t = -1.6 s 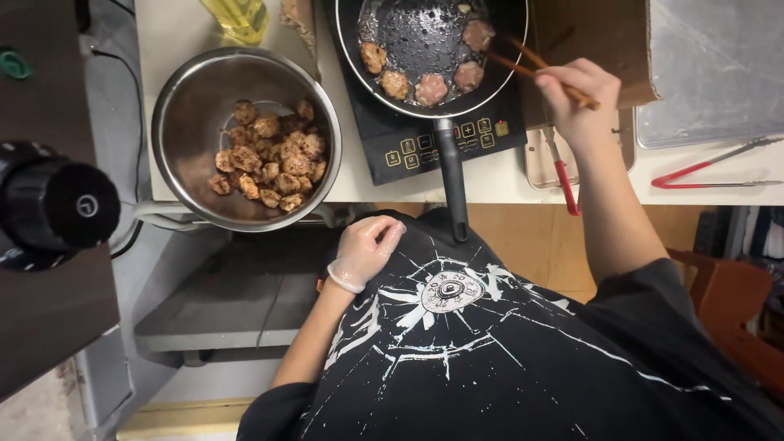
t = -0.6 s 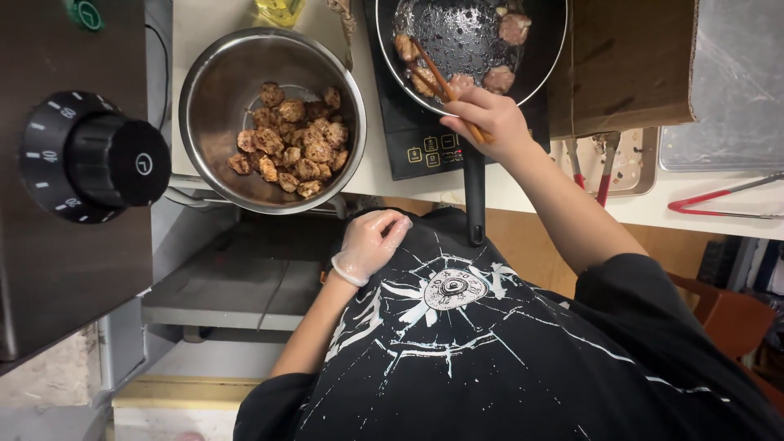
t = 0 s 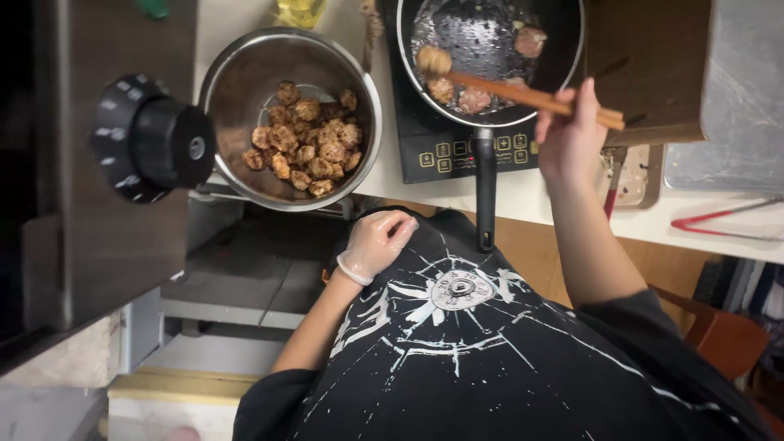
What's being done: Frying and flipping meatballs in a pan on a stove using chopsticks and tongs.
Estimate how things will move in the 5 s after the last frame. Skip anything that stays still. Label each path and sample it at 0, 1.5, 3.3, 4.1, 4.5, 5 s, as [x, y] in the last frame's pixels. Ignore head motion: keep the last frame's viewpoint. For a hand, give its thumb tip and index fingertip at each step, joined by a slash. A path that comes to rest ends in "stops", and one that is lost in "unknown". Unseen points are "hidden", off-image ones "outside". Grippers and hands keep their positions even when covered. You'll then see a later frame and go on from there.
wooden chopstick: [529, 94] [494, 113] hidden [665, 183] [659, 176] [640, 170]
wooden chopstick: [527, 100] [489, 120] hidden [666, 189] [661, 179] [643, 176]
browned meatball: [441, 89] [448, 76] hidden hidden hidden hidden
left hand: [412, 224]/[409, 223] [412, 223]/[409, 223] [455, 226]/[449, 224] [427, 207]/[414, 190] [420, 203]/[409, 185] outside
right hand: [595, 86]/[567, 100] [491, 134]/[494, 123] unknown

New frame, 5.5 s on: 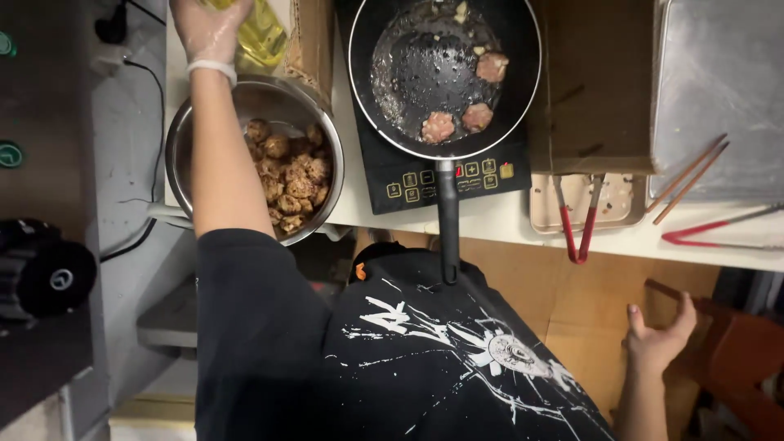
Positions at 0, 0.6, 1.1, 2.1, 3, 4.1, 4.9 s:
oil bottle with blue cap: [251, 25] [215, 28] [334, 272] [600, 347] [599, 259] [624, 242] [559, 378]
left hand: [249, 2]/outside [239, 42]/[159, 13] [386, 289]/[312, 285] [662, 429]/[615, 376] [466, 340]/[458, 335] [649, 415]/[671, 373] [533, 394]/[529, 377]
right hand: [631, 302]/[683, 296] [564, 282]/[581, 263] [552, 314]/[555, 280] [602, 382]/[605, 312] [605, 280]/[602, 249] [629, 279]/[624, 234] [554, 391]/[542, 318]

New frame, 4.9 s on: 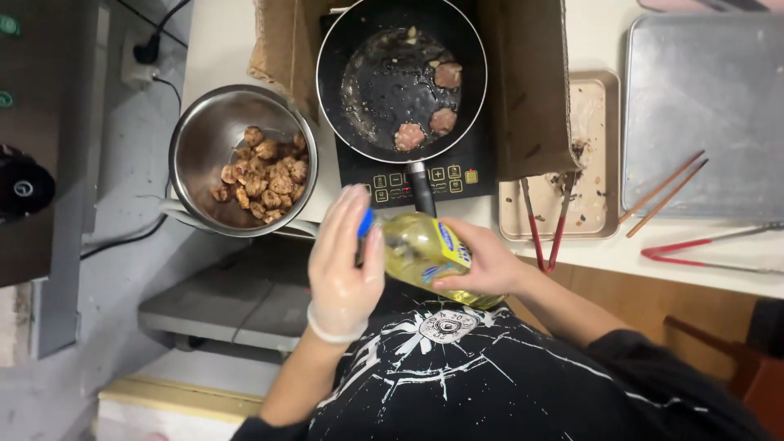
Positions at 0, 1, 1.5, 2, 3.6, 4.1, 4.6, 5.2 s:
oil bottle with blue cap: [429, 254] [192, 90] [96, 128] outside stops
red-handled metal tongs with wide tips: [548, 220] [548, 220] [548, 220] [537, 96] hidden hidden hidden outside
left hand: [383, 231]/[370, 195] [203, 80]/[179, 61] [86, 69]/[77, 74] [238, 77]/[215, 48] [330, 124]/[329, 107] [323, 118]/[322, 103] [332, 112]/[331, 98] [339, 112]/[340, 96]
right hand: [436, 288]/[432, 221] [468, 265]/[479, 217] [510, 229]/[516, 225] [509, 196]/[538, 183] unknown

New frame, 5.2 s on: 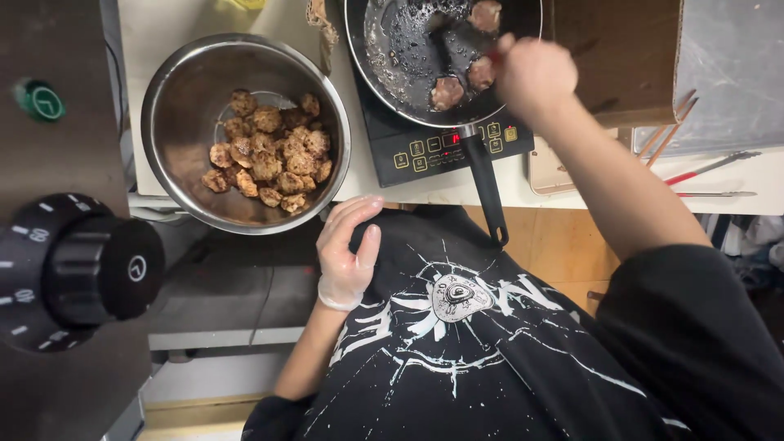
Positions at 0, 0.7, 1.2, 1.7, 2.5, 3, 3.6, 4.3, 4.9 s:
red-handled metal tongs with wide tips: [480, 44] [482, 40] [496, 16] [481, 25] [477, 14] [496, 4] [514, 7] [489, 21] [491, 22]
black frying pan: [442, 37] [442, 37] [442, 37] [442, 37] [442, 37] [442, 37] [458, 36] [442, 31] [436, 31]
left hand: [374, 224]/[374, 205] [376, 231]/[375, 209] [376, 233]/[374, 212] [378, 234]/[377, 213] [387, 236]/[386, 215] [507, 220]/[506, 222] [513, 194]/[497, 212] [509, 189]/[495, 206] [508, 186]/[495, 203]
right hand: [489, 70]/[510, 60] [497, 64]/[517, 53] [501, 46]/[524, 38] [492, 59]/[517, 52] [492, 55]/[511, 37] [508, 33]/[530, 26] [513, 40]/[533, 25] [485, 61]/[509, 57] [494, 58]/[514, 48]

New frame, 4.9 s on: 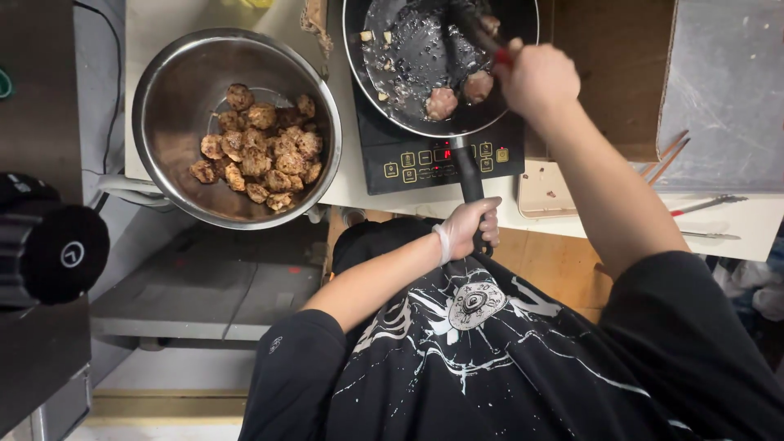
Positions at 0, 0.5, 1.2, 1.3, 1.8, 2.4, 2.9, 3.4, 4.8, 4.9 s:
red-handled metal tongs with wide tips: [488, 42] [475, 49] [466, 36] [449, 56] [466, 70] [432, 90] [456, 83] [462, 48] [601, 81] [666, 99]
black frying pan: [440, 44] [447, 41] [441, 38] [441, 38] [433, 47] [431, 49] [428, 48] [434, 57] [474, 107] [474, 107]
left hand: [499, 198]/[486, 214] [499, 198]/[486, 215] [499, 197]/[486, 213] [498, 197]/[485, 213] [494, 196]/[482, 211] [492, 197]/[481, 214] [491, 197]/[479, 212] [489, 205]/[476, 221] [484, 234]/[489, 237] [445, 254]/[451, 253]
right hand: [489, 76]/[508, 68] [493, 58]/[512, 57] [476, 68]/[493, 51] [469, 72]/[484, 54] [476, 96]/[493, 80] [451, 101]/[467, 92] [463, 103]/[480, 89] [486, 78]/[479, 14] [620, 122]/[625, 75] [668, 134]/[678, 92]

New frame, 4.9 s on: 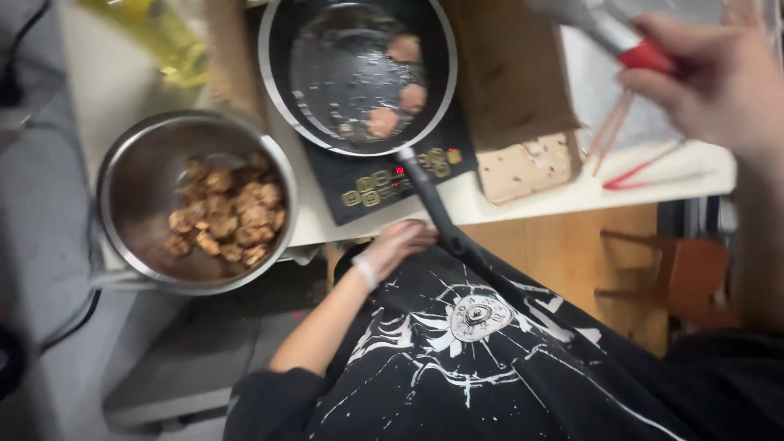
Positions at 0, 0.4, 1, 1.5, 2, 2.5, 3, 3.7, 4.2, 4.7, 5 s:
wooden chopstick: [611, 136] [611, 136] [611, 136] [696, 166] [605, 182] [600, 181] [583, 172] [705, 171] [670, 166] [710, 161] [735, 166]
red-handled metal tongs with wide tips: [622, 42] [538, 176] [580, 205] [568, 196] [558, 197] [554, 191] [548, 193] [562, 189] [577, 171] [550, 183] [554, 178]
left hand: [419, 227]/[428, 227] [382, 271]/[376, 265] [571, 224]/[571, 243] [560, 215]/[564, 227] [539, 207]/[546, 221] [533, 211]/[542, 224] [531, 205]/[539, 220] [552, 190]/[544, 198] [564, 189]/[550, 194] [542, 181]/[528, 195] [536, 184]/[537, 205]
right hand: [626, 81]/[635, 33] [543, 201]/[551, 182] [597, 215]/[567, 225] [635, 188]/[625, 199] [619, 209]/[614, 208] [606, 197]/[606, 196] [598, 199]/[597, 200] [689, 217]/[671, 219] [656, 206]/[651, 202] [681, 204]/[666, 204] [709, 209]/[691, 210]

